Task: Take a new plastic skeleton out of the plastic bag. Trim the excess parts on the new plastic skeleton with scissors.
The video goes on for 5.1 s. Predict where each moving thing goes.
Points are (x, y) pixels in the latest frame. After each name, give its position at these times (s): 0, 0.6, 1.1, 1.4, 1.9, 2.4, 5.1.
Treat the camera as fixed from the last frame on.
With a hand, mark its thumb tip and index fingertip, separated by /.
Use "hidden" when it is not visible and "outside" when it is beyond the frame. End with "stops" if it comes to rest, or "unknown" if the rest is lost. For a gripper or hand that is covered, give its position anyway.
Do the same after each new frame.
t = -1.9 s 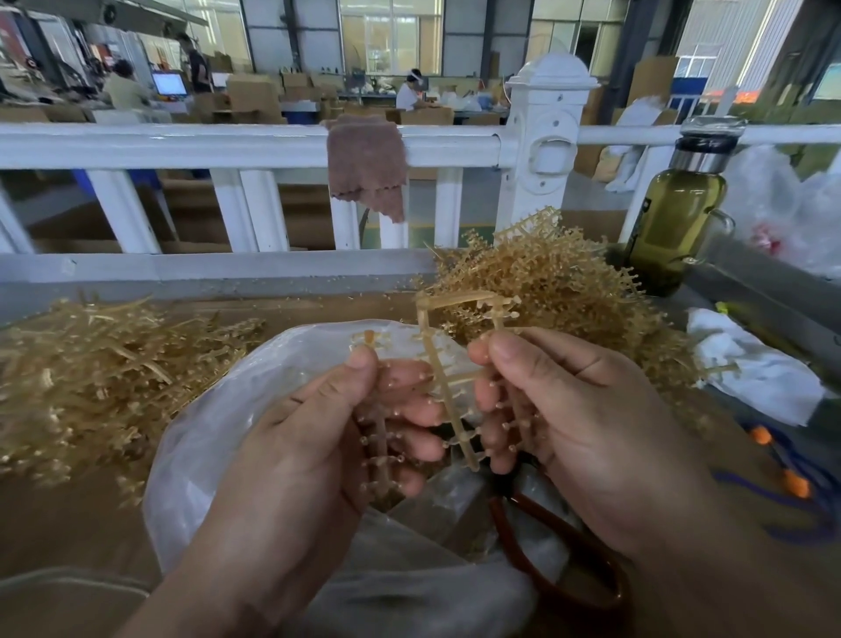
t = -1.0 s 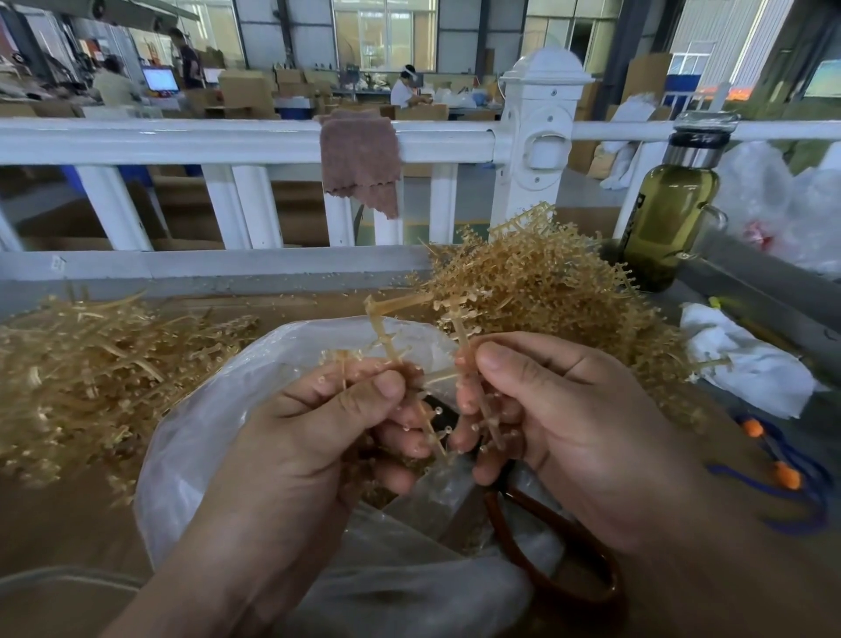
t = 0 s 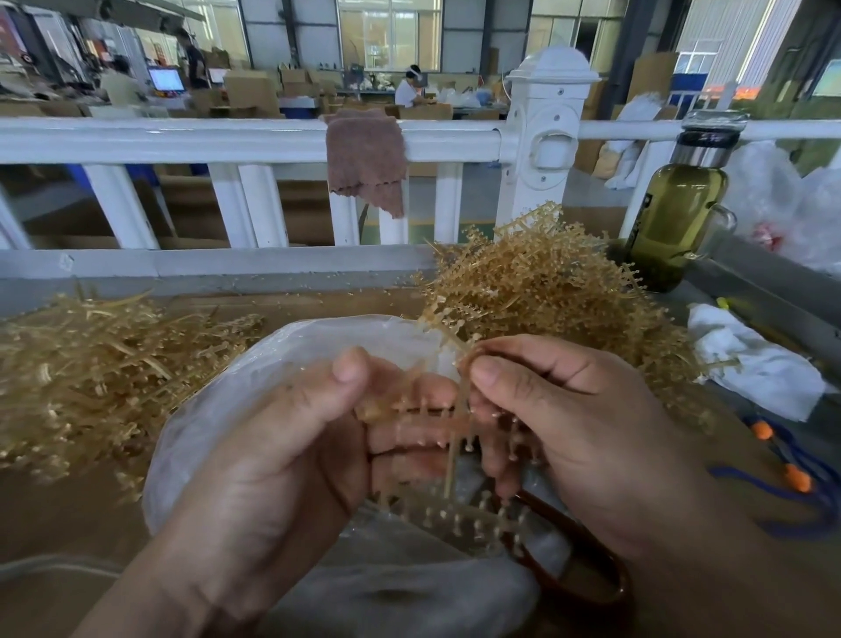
amber plastic skeleton: (453, 428) (420, 427) (421, 424) (374, 390) (339, 372) hidden hidden
red-handled scissors: (506, 487) (506, 487) (506, 487) (505, 469) (520, 467) hidden hidden
left hand: (379, 356)/(429, 382) (438, 428)/(417, 366) (444, 419)/(445, 410) (387, 377)/(389, 382) (356, 355)/(351, 357) unknown
right hand: (478, 366)/(452, 371) (462, 379)/(446, 393) (441, 389)/(430, 403) (490, 433)/(494, 413) (516, 510)/(512, 441) unknown

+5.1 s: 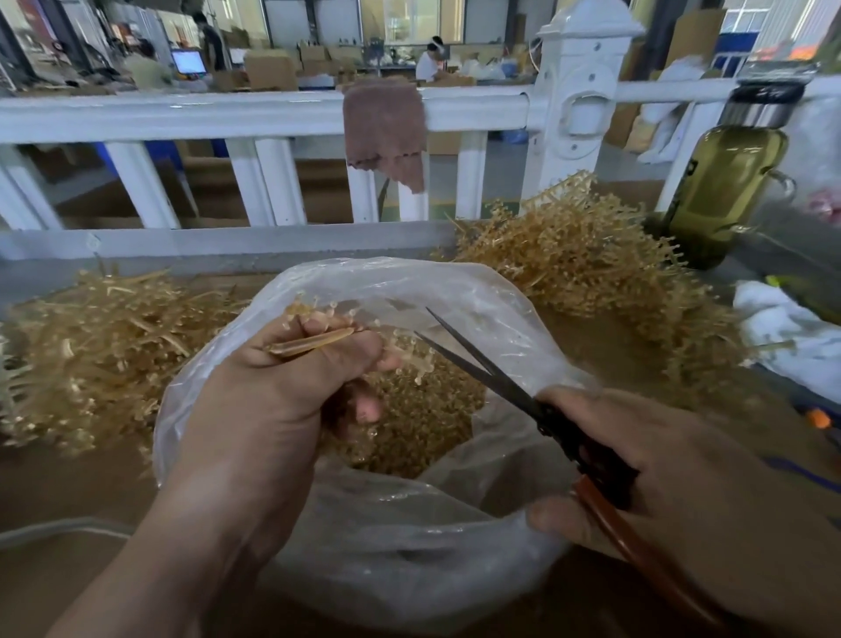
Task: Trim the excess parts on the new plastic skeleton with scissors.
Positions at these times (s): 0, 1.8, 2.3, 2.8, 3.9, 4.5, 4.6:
amber plastic skeleton: hidden (370, 344) (373, 346) (342, 332) (344, 336) stops
red-handled scissors: hidden hidden (558, 446) (539, 421) (527, 413) (531, 421) (531, 421)

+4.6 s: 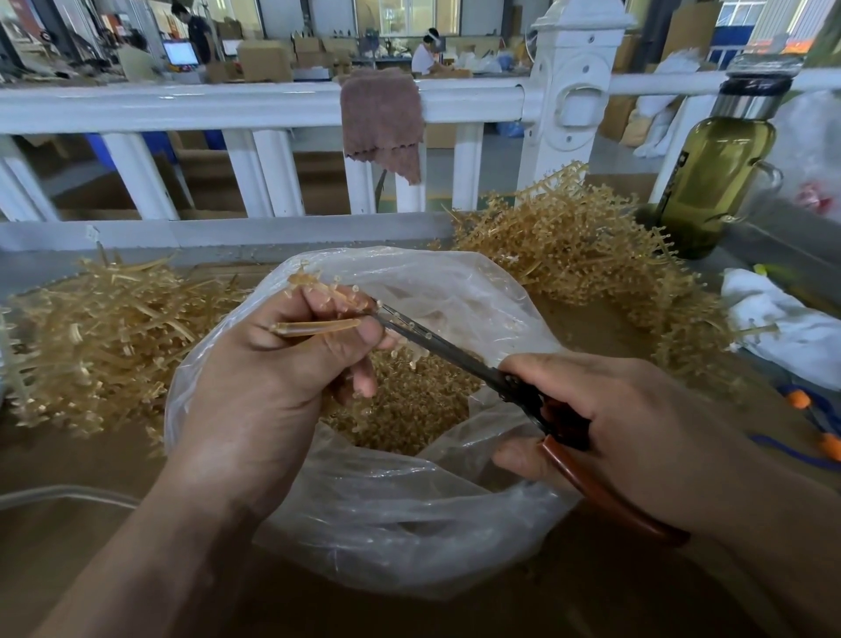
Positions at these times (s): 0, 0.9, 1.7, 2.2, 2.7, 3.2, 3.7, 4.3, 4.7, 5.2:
left hand: (390, 337)/(369, 327) (374, 327)/(370, 322) (375, 325)/(361, 316) (369, 322)/(359, 318) (369, 322)/(359, 315) (369, 323)/(359, 315) (368, 318)/(359, 309) (372, 327)/(365, 325) stops
right hand: (497, 454)/(491, 389) (492, 434)/(515, 418) (488, 448)/(513, 417) (491, 449)/(505, 409) (492, 442)/(506, 412) (489, 444)/(513, 422) (492, 437)/(513, 419) (493, 439)/(518, 428) (491, 439)/(530, 434) (493, 446)/(516, 426)

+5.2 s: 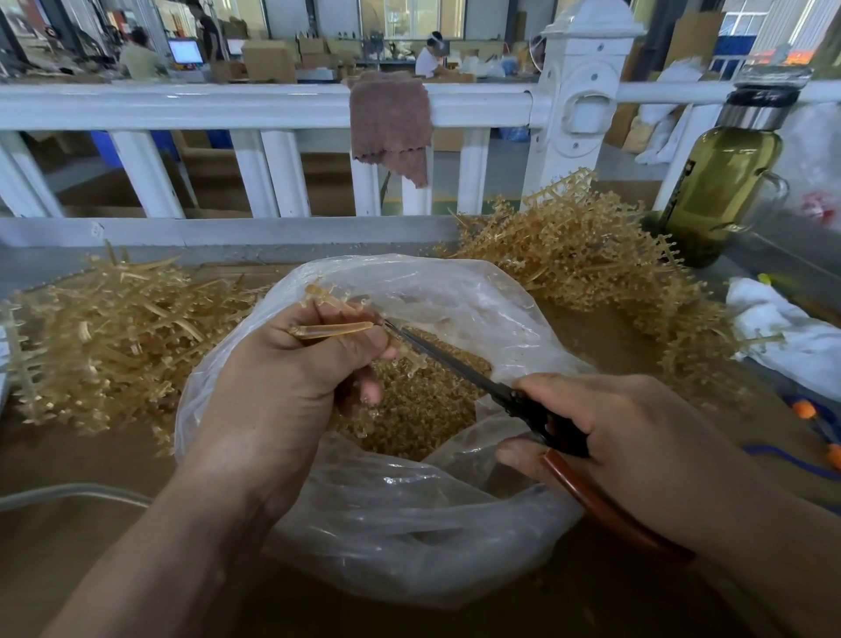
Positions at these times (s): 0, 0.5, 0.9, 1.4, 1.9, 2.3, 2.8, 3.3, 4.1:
amber plastic skeleton: (361, 324) (362, 323) (363, 324) (367, 328) (368, 326) (375, 323) (388, 324) (384, 325) (393, 335)
red-handled scissors: (531, 412) (532, 411) (531, 409) (530, 407) (532, 410) (536, 396) (540, 396) (537, 399) (533, 406)
left hand: (384, 334)/(379, 325) (386, 334)/(375, 324) (385, 333)/(380, 326) (391, 336)/(383, 330) (383, 329)/(391, 334) (383, 316)/(395, 322) (396, 321)/(399, 326) (391, 324)/(394, 330) (385, 320)/(397, 329)
right hand: (501, 453)/(523, 432) (502, 444)/(542, 441) (502, 452)/(522, 429) (503, 444)/(530, 432) (501, 449)/(535, 437) (504, 448)/(516, 417) (512, 440)/(528, 419) (509, 440)/(522, 421) (506, 447)/(537, 436)

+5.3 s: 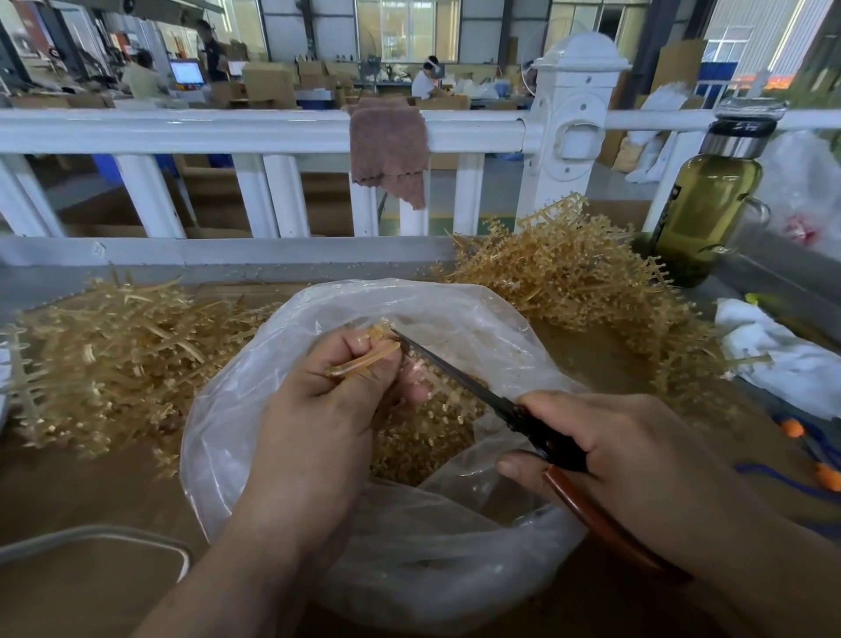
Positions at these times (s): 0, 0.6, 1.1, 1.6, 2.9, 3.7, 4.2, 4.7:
amber plastic skeleton: (394, 360) (396, 364) (400, 365) (396, 364) (413, 379) (452, 398) (464, 378) (411, 341)
red-handled scissors: (530, 425) (527, 423) (529, 423) (526, 425) (535, 426) (564, 385) (590, 364) (585, 367)
left hand: (394, 348)/(407, 357) (389, 348)/(401, 355) (389, 345)/(402, 355) (386, 344)/(404, 358) (402, 352)/(414, 379) (473, 380)/(463, 378) (472, 404)/(466, 378) (410, 345)/(423, 363)
right hand: (506, 461)/(529, 450) (500, 467)/(518, 440) (502, 462)/(530, 450) (503, 467)/(520, 443) (503, 467)/(540, 455) (513, 432)/(505, 372) (536, 394)/(540, 342) (549, 379)/(531, 338)

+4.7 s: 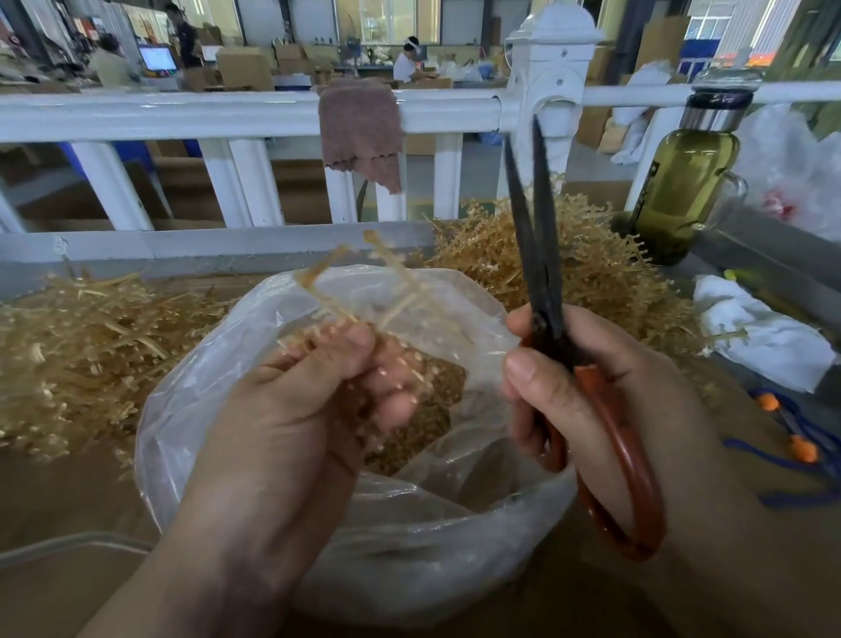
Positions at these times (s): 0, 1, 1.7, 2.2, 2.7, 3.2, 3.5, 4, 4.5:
amber plastic skeleton: (374, 326) (315, 301) (322, 299) (315, 299) (317, 300) (315, 304) (322, 312) (325, 311) (339, 313)
red-handled scissors: (555, 347) (506, 418) (509, 415) (508, 415) (507, 413) (506, 416) (504, 420) (504, 417) (505, 413)
left hand: (375, 331)/(387, 349) (308, 310)/(317, 317) (311, 308)/(321, 318) (311, 305)/(318, 322) (311, 309)/(318, 321) (314, 310)/(321, 328) (316, 312)/(321, 335) (317, 316)/(324, 334) (333, 321)/(339, 333)
right hand: (515, 361)/(501, 319) (477, 475)/(486, 421) (482, 468)/(499, 433) (479, 465)/(510, 443) (486, 458)/(496, 437) (481, 464)/(501, 447) (479, 467)/(508, 456) (476, 468)/(493, 441) (475, 460)/(496, 436)

